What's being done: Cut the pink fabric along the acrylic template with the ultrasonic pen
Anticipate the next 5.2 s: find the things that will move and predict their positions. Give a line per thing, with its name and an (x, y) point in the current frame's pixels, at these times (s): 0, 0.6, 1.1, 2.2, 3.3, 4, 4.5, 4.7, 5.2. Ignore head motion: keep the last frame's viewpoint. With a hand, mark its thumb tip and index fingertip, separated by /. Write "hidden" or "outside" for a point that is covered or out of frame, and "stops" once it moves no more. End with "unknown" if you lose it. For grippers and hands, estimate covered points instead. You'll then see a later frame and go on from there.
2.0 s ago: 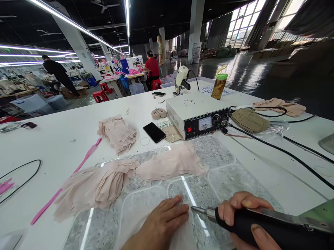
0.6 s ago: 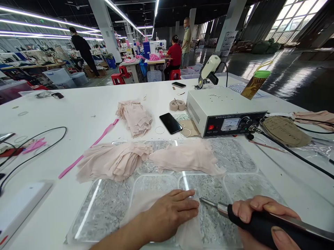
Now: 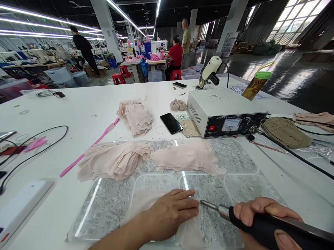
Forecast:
black ultrasonic pen with metal tip: (272, 229) (271, 227) (269, 225) outside (299, 248) outside outside outside (285, 248)
left hand: (188, 213)/(200, 214) (187, 213)/(201, 214) (188, 214)/(201, 213) (189, 216)/(200, 215) (183, 210)/(200, 209) (197, 229)/(197, 220) stops
right hand: (276, 222)/(271, 214) (271, 219)/(269, 216) (264, 212)/(262, 212) (294, 239)/(284, 228) (285, 231)/(280, 225) (293, 248)/(282, 237) (294, 245)/(285, 237) (290, 240)/(285, 236) (284, 241)/(278, 238)

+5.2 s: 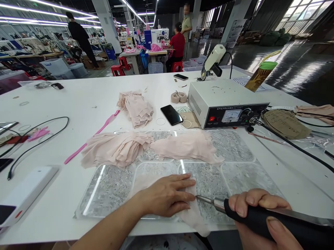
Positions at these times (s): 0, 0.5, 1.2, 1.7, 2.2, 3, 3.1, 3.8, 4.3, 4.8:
black ultrasonic pen with metal tip: (271, 219) (283, 228) (298, 234) (299, 235) (307, 236) (286, 215) (285, 214) (296, 234) (293, 232) outside
sheer pale pink fabric piece: (164, 196) (166, 196) (161, 196) (159, 193) (159, 193) (159, 193) (159, 193) (159, 194) (159, 193) (160, 190)
left hand: (192, 210)/(194, 201) (184, 192)/(191, 191) (191, 215)/(197, 203) (188, 216)/(194, 204) (187, 216)/(196, 203) (186, 215)/(194, 205) (187, 217)/(195, 206) (188, 218)/(196, 210) (188, 218)/(196, 209) (180, 204)/(189, 200)
right hand: (271, 213)/(266, 212) (280, 216)/(276, 210) (282, 220)/(273, 210) (283, 220)/(270, 209) (283, 220)/(269, 211) (256, 196)/(253, 190) (256, 196)/(254, 189) (274, 216)/(265, 208) (268, 214)/(261, 207) (306, 240)/(290, 229)

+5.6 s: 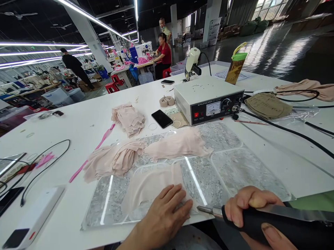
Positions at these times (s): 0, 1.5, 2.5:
black ultrasonic pen with metal tip: (271, 226) (255, 212) (240, 202)
right hand: (269, 216)/(256, 210) (252, 204)/(244, 199) (231, 191)/(227, 190)

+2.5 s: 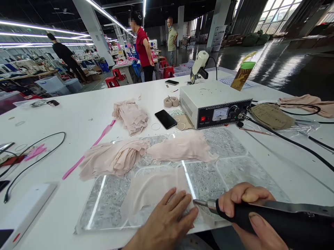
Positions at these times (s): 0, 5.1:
left hand: (192, 223)/(197, 211) (156, 205)/(158, 206)
right hand: (254, 205)/(248, 203) (198, 202)/(196, 189)

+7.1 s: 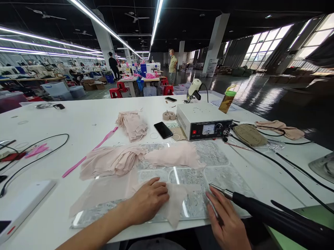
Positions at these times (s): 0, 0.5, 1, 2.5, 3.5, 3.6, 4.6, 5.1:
sheer pale pink fabric piece: (133, 193) (134, 191) (135, 191) (138, 185) (137, 186) stops
left hand: (164, 200)/(170, 201) (177, 201)/(181, 200) (187, 192)/(194, 192) (187, 195)/(194, 193) (187, 195)/(192, 197) (187, 195)/(193, 196) (188, 199)/(194, 197) (188, 199)/(194, 198)
right hand: (206, 207)/(202, 193) (203, 207)/(203, 189) (207, 213)/(202, 201) (206, 207)/(202, 194) (204, 206)/(201, 190) (204, 206)/(201, 190) unknown

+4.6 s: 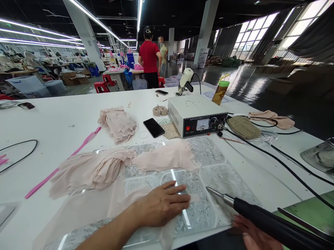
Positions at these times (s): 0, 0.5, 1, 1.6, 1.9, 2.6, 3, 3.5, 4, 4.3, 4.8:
black ultrasonic pen with metal tip: (267, 222) (269, 219) (263, 222) (266, 223) (264, 220) (260, 217) (262, 221) (261, 221) (246, 210) (243, 207) (249, 213)

